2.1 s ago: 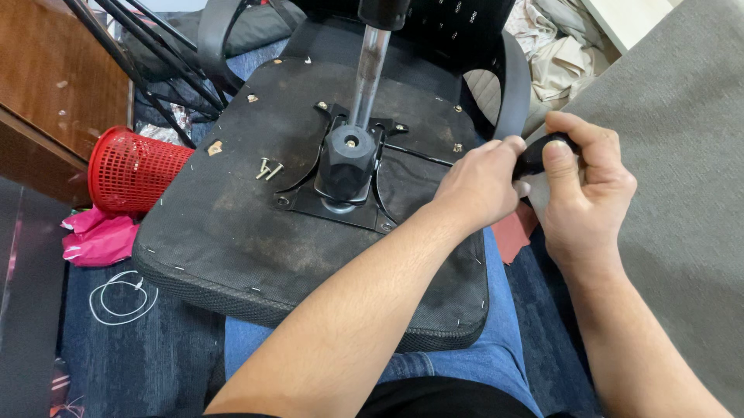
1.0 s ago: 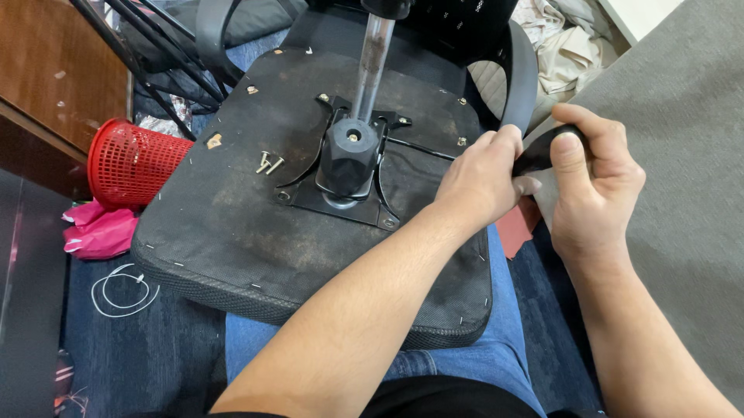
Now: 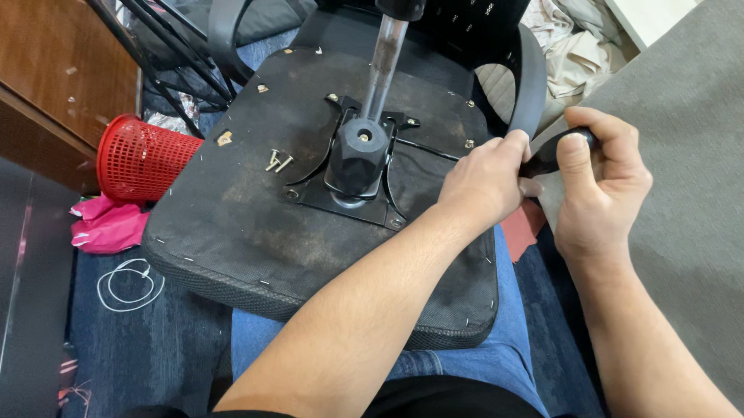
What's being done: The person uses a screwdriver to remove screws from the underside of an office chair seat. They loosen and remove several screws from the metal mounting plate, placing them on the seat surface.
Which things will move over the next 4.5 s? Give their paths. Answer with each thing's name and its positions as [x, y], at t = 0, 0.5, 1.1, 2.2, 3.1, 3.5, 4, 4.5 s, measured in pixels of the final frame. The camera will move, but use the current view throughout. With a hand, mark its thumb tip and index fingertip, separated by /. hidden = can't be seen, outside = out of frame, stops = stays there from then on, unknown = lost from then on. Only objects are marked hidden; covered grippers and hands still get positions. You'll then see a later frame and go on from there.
left hand: [533, 185]/[521, 158] [528, 177]/[519, 152] [528, 180]/[526, 143] [529, 184]/[518, 157] [530, 179]/[530, 151] [534, 184]/[527, 152] [532, 181]/[523, 146] [526, 178]/[522, 146]
right hand: [565, 133]/[569, 117] [576, 134]/[570, 113] [560, 135]/[561, 116] [556, 139]/[556, 115] [561, 138]/[562, 113] [555, 137]/[561, 115] stops

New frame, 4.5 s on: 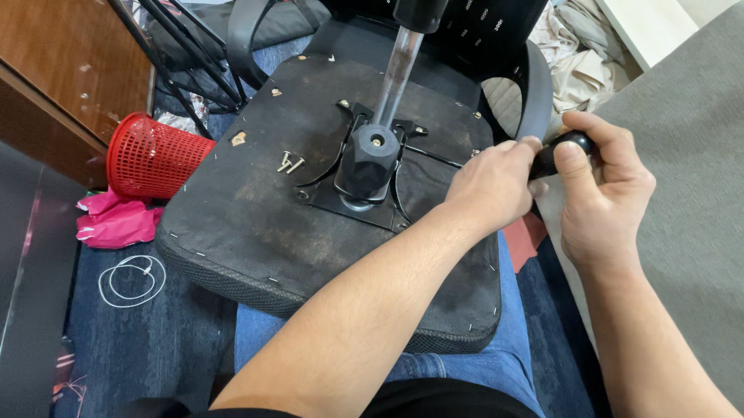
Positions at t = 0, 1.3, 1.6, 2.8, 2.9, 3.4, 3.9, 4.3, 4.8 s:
left hand: [535, 186]/[532, 154] [540, 190]/[539, 168] stops
right hand: [561, 143]/[569, 123] [592, 156]/[598, 133] [584, 155]/[591, 138] [592, 153]/[598, 130] [591, 156]/[599, 133] [591, 154]/[597, 130] [589, 155]/[595, 131] [585, 152]/[590, 126] [588, 146]/[592, 122]

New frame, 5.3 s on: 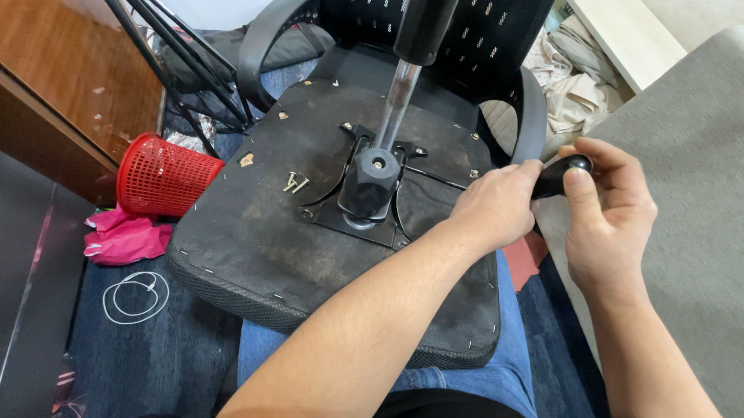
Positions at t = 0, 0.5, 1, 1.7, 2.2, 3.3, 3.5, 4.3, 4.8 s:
black-handled screwdriver: [544, 186] [542, 186] [544, 188] [549, 187] [545, 188] [544, 187] [542, 186] [539, 192] [526, 197]
left hand: [529, 205]/[536, 173] [534, 207]/[536, 172] [543, 211]/[533, 178] [541, 205]/[540, 176] [546, 209]/[536, 178] [542, 210]/[535, 178] [530, 206]/[531, 181] [531, 211]/[518, 191] [443, 192]/[452, 186]
right hand: [569, 172]/[578, 149] [569, 175]/[576, 154] [568, 176]/[577, 158] [577, 174]/[587, 152] [574, 170]/[579, 153] [569, 171]/[577, 153] [575, 176]/[581, 154] [567, 168]/[571, 149] [534, 180]/[557, 149]

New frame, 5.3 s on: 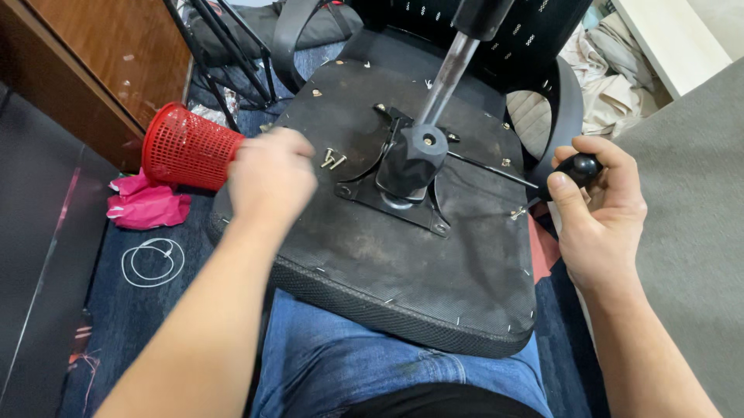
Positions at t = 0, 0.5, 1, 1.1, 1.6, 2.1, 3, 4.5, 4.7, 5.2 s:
black-handled screwdriver: [551, 190] [541, 184] [550, 165] [553, 160] [621, 207] [562, 251] [570, 254] [582, 249] stops
black office chair: [407, 172] [409, 176] [412, 174] [412, 176] [406, 159] [401, 155] [407, 158] [419, 170] stops
silver screw: [514, 215] [514, 215] [514, 215] [514, 215] [514, 215] hidden hidden [515, 183] stops
left hand: [298, 157]/[305, 156] [248, 167]/[235, 185] [278, 205]/[265, 217] [282, 207]/[267, 218] [374, 166]/[374, 157] [443, 156]/[456, 128] [379, 121]/[381, 116] [305, 159]/[279, 158] [305, 158]/[281, 160] [316, 170]/[308, 151]
right hand: [554, 178]/[579, 143] [538, 172]/[559, 140] [558, 148]/[584, 119] [583, 137]/[615, 108] [646, 158]/[647, 145] [525, 190]/[536, 189] [529, 193]/[544, 194] [540, 193]/[543, 189] stops

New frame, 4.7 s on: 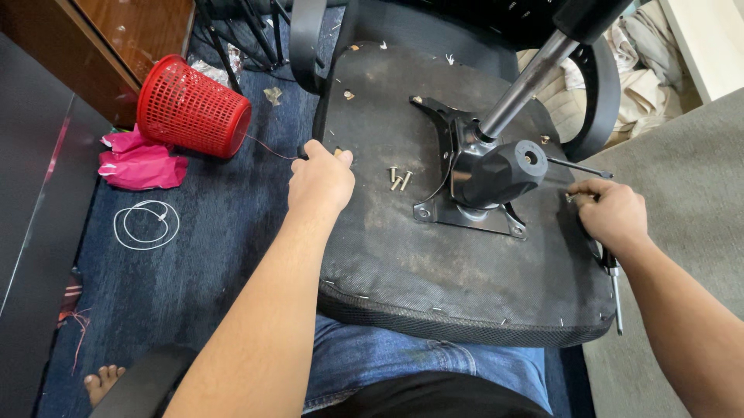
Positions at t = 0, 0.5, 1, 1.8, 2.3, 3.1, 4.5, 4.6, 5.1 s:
left hand: [345, 154]/[314, 151] [356, 167]/[347, 145] [406, 175]/[404, 153] [559, 60]/[539, 26] [595, 13]/outside [601, 18]/outside [600, 29]/outside [598, 24]/outside [595, 32]/outside

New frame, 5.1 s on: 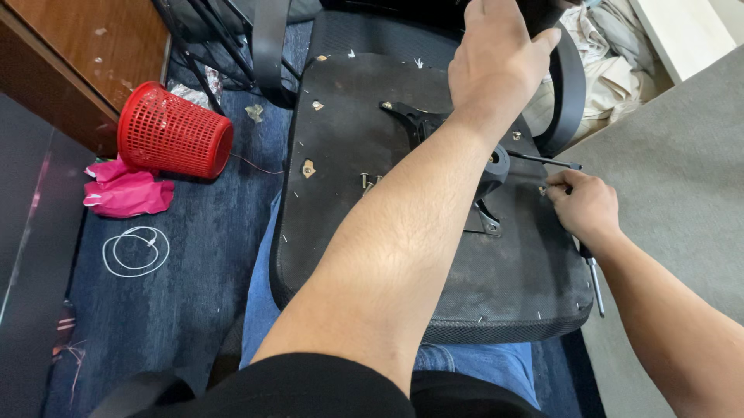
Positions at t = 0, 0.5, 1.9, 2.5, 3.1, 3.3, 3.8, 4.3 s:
black-handled screwdriver: [586, 250] [586, 252] [596, 253] [592, 241] [530, 269] [501, 267] [527, 261] [540, 256]
silver screw: [544, 189] hidden hidden hidden [450, 213] [445, 204] [431, 183] [417, 161]
left hand: [554, 32]/[507, 0] [560, 36]/[512, 3] [432, 145]/[422, 145] [424, 145]/[419, 144] [441, 166]/[433, 183] [441, 172]/[440, 192] [404, 165]/[417, 152] [412, 162]/[429, 150]
right hand: [551, 191]/[551, 182] [545, 192]/[552, 185] [552, 189]/[565, 186] [570, 187]/[563, 185] [462, 217]/[462, 211] [441, 208]/[441, 201] [488, 186]/[484, 188] [535, 167]/[532, 171]

